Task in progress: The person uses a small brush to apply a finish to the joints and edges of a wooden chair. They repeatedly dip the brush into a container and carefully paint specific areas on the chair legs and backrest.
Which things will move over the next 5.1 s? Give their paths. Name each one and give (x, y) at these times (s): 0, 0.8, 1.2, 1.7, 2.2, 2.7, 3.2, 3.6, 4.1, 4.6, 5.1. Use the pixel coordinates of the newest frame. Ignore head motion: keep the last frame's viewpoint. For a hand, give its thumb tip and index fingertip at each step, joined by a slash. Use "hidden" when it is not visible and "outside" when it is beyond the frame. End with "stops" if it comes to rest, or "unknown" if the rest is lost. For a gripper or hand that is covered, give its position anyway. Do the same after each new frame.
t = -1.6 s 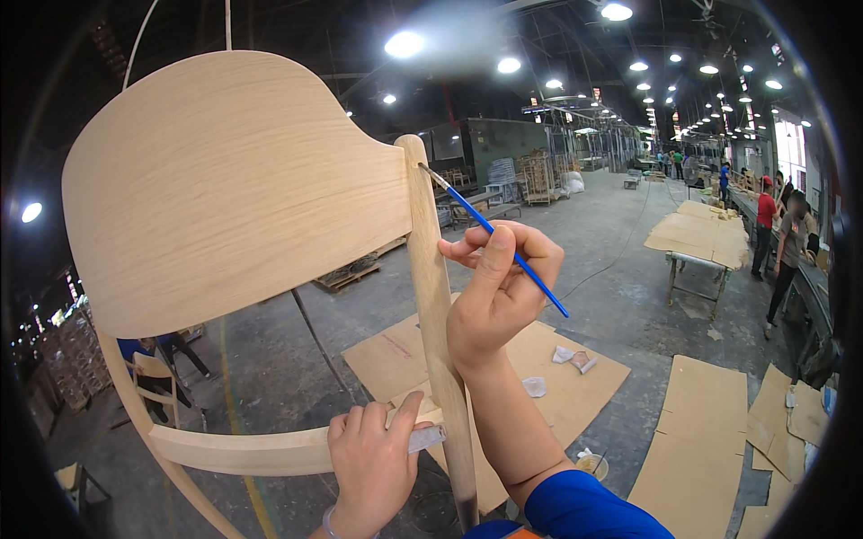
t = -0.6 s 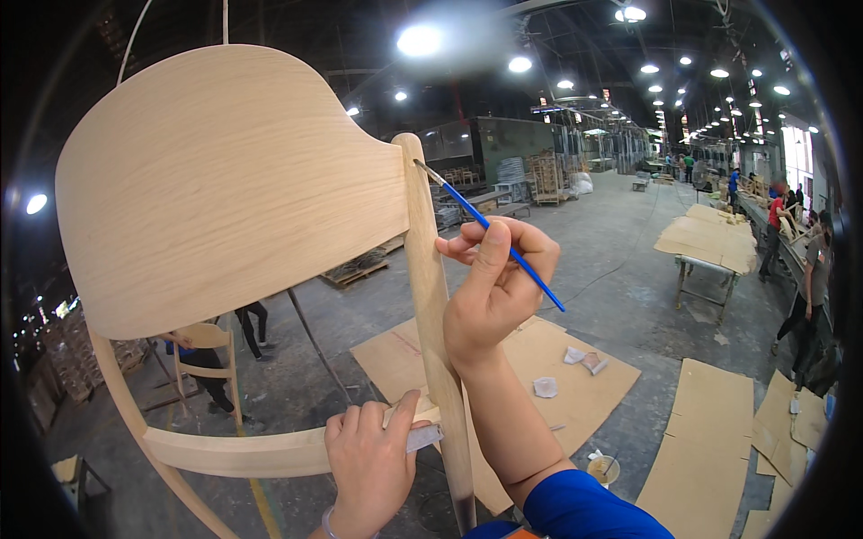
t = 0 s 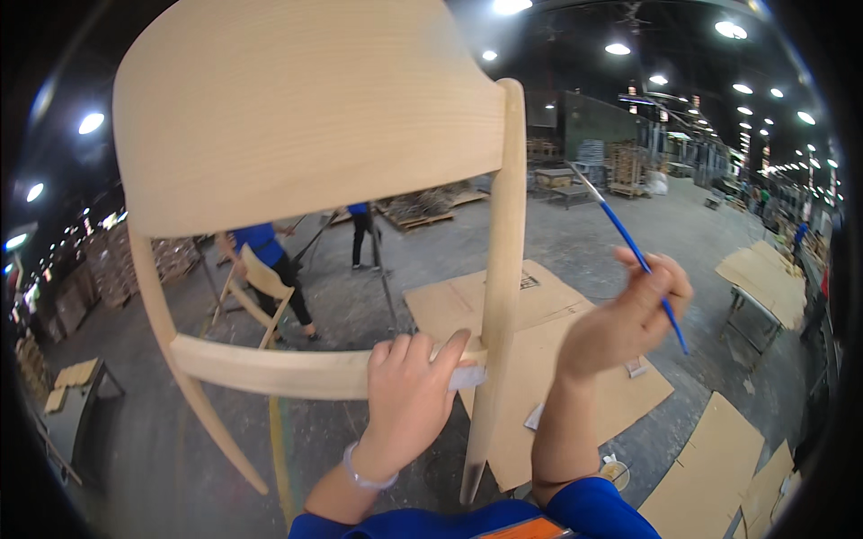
blue paintbrush: (634, 248) (660, 523) (701, 470) (724, 425) (715, 417) (703, 428) (715, 424) (730, 423) (738, 497) outside hidden
rolled sandpaper: (465, 377) (410, 334) (432, 344) (431, 367) (397, 520) (430, 538) (445, 525) (482, 494) (506, 470) (487, 490) (518, 518)
wooden chair back frame: (317, 216) (285, 273) (315, 275) (300, 277) (260, 294) stops
left hand: (455, 369)/(462, 336) (403, 327)/(406, 287) (424, 326)/(428, 281) (418, 349)/(422, 302) (387, 503)/(373, 475) (425, 523)/(412, 499) (444, 509)/(434, 484) (485, 483)/(486, 456) (514, 462)/(531, 439) (503, 486)/(517, 475) (533, 521)/(545, 520)

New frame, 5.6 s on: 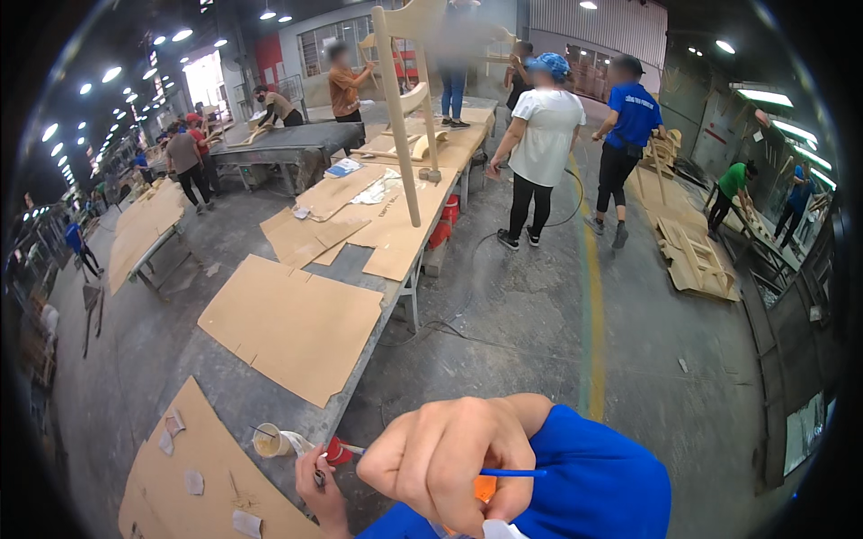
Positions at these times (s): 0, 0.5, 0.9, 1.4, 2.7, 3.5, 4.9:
blue paintbrush: (465, 470) (285, 375) (238, 338) hidden hidden (200, 311) hidden
rolled sandpaper: (320, 477) (320, 456) (321, 438) (385, 344) hidden hidden outside
left hand: (321, 461)/(321, 449) (317, 440)/(312, 431) (312, 420)/(315, 414) (448, 378)/(461, 381) (514, 272)/(512, 280) (620, 333)/(607, 333) (590, 476)/(557, 481)
right hand: outside/(474, 533) (450, 467)/(434, 459) (246, 357)/(252, 353) (165, 505)/(147, 492) (68, 239)/(71, 215) (199, 339)/(193, 339) (413, 417)/(409, 409)

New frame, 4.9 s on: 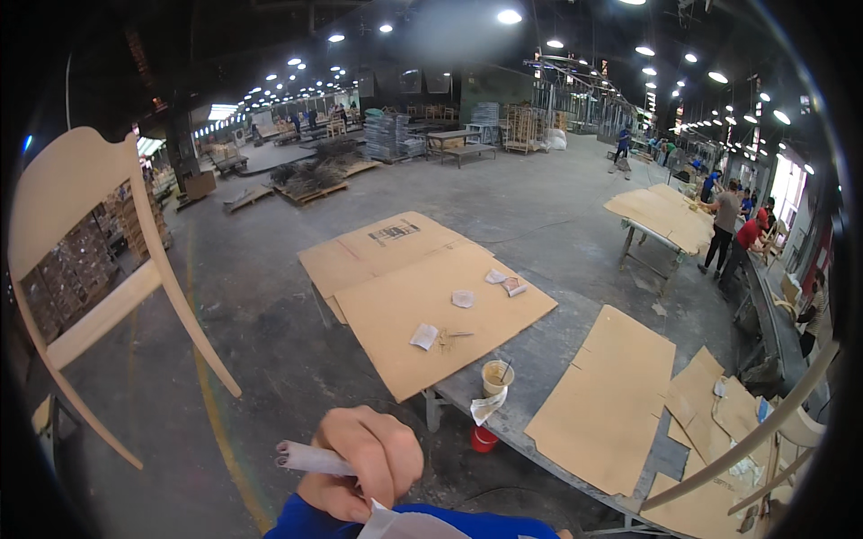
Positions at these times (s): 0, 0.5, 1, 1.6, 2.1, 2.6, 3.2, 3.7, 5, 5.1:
rolled sandpaper: (314, 459) (298, 488) (352, 474) (279, 421) (220, 361) (243, 304) (316, 361) (345, 381) (348, 443) (346, 449)
left hand: (373, 520)/(387, 510) outside/(383, 535) outside/(434, 517) (296, 463)/(326, 455) (220, 384)/(238, 389) (264, 325)/(271, 332) (308, 456)/(305, 459) (351, 386)/(350, 389) (351, 447)/(349, 449) (348, 454)/(345, 455)
right hand: (504, 505)/(513, 505) (502, 509)/(512, 507) (495, 509)/(505, 505) (489, 506)/(501, 500) (479, 495)/(484, 500) (495, 388)/(499, 398) (520, 384)/(520, 389) (515, 376)/(516, 381) (509, 385)/(521, 388) (508, 378)/(519, 382)

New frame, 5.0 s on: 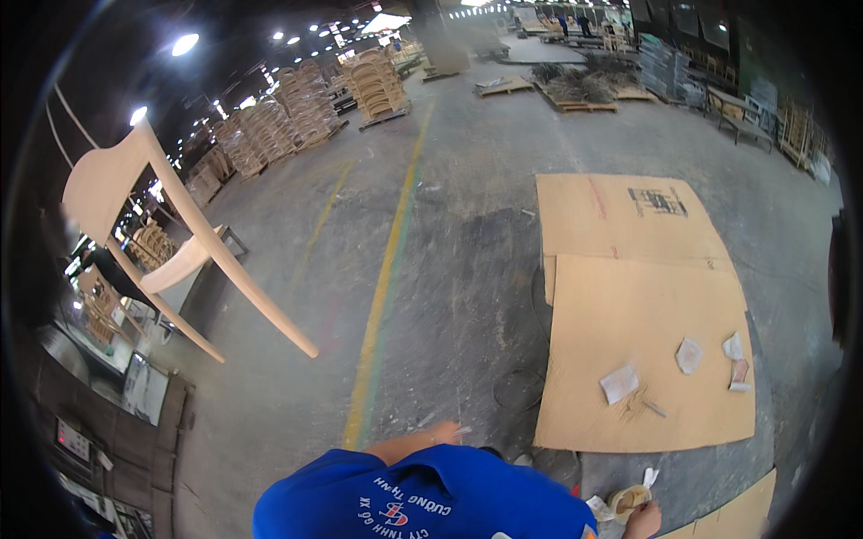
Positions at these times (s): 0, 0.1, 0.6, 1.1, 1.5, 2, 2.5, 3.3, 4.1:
blue paintbrush: hidden hidden hidden (174, 399) (137, 360) (142, 309) (169, 311) (161, 310) (121, 424)
rolled sandpaper: (461, 431) (454, 434) (357, 384) hidden hidden hidden (156, 453) (171, 460) outside
left hand: (459, 438)/(457, 435) (451, 441)/(450, 437) (382, 397)/(386, 395) unknown
right hand: (635, 502)/(640, 510) (640, 497)/(643, 506) (647, 376)/(652, 373) (185, 511)/(175, 513) (153, 441)/(155, 455) (134, 356)/(146, 355) (183, 370)/(187, 353) (161, 354)/(181, 324) (149, 442)/(135, 416)

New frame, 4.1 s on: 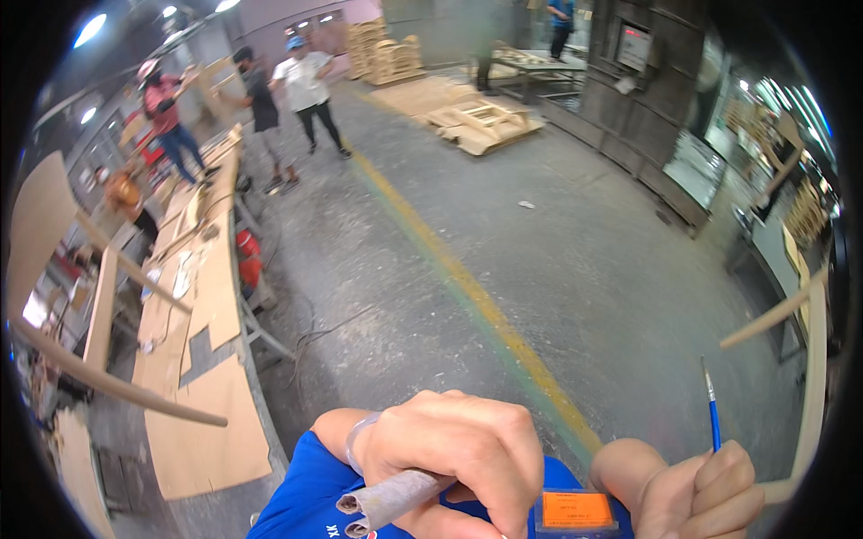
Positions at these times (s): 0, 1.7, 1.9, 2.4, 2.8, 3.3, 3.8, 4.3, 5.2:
blue paintbrush: (715, 426) (217, 160) (169, 199) (41, 243) hidden hidden hidden hidden hidden
rolled sandpaper: (391, 501) (116, 385) (128, 460) (152, 480) (167, 487) (161, 474) (165, 474) (162, 475) (170, 483)
wooden chair back frame: (81, 303) (81, 303) (81, 303) (64, 346) (56, 360) (56, 366) (53, 369) (51, 375) (50, 386)
left hand: outside/(502, 531) (114, 363)/(105, 353) (113, 439)/(104, 438) (138, 464)/(126, 471) (149, 470)/(140, 477) (145, 454)/(134, 471) (148, 455)/(138, 476) (145, 457)/(137, 480) (151, 464)/(142, 486)
right hand: (638, 497)/outside (249, 144)/(241, 153) (181, 163)/(162, 189) (65, 193)/(51, 216) unknown

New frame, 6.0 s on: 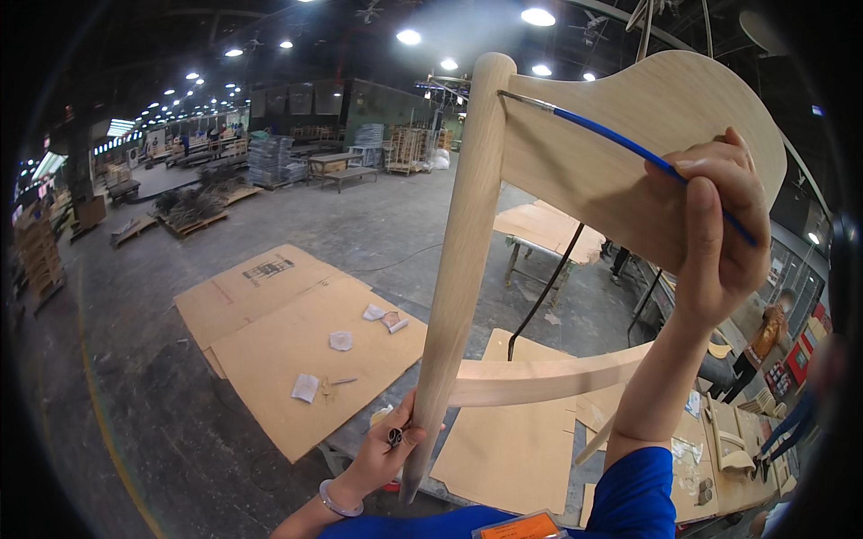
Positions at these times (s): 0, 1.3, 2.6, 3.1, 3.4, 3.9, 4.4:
blue paintbrush: (636, 148) (624, 130) (581, 98) (805, 170) (819, 259) (759, 306) (742, 292)
rolled sandpaper: (395, 438) (375, 451) (352, 454) (302, 392) (401, 385) (552, 384) (552, 397)
wooden chair back frame: (577, 283) (557, 279) (527, 267) (501, 237) (512, 224) (490, 222) (461, 220)
left hand: (422, 430)/(420, 385) (405, 443)/(401, 397) (383, 443)/(376, 396) (318, 370)/(319, 347) (415, 353)/(417, 317) (548, 369)/(566, 354) (543, 381)/(557, 365)
right hand: (689, 178)/(678, 169) (684, 161)/(671, 147) (658, 124)/(632, 108) (824, 271)/(818, 214) (820, 344)/(819, 290) (774, 356)/(768, 326) (758, 317)/(751, 302)

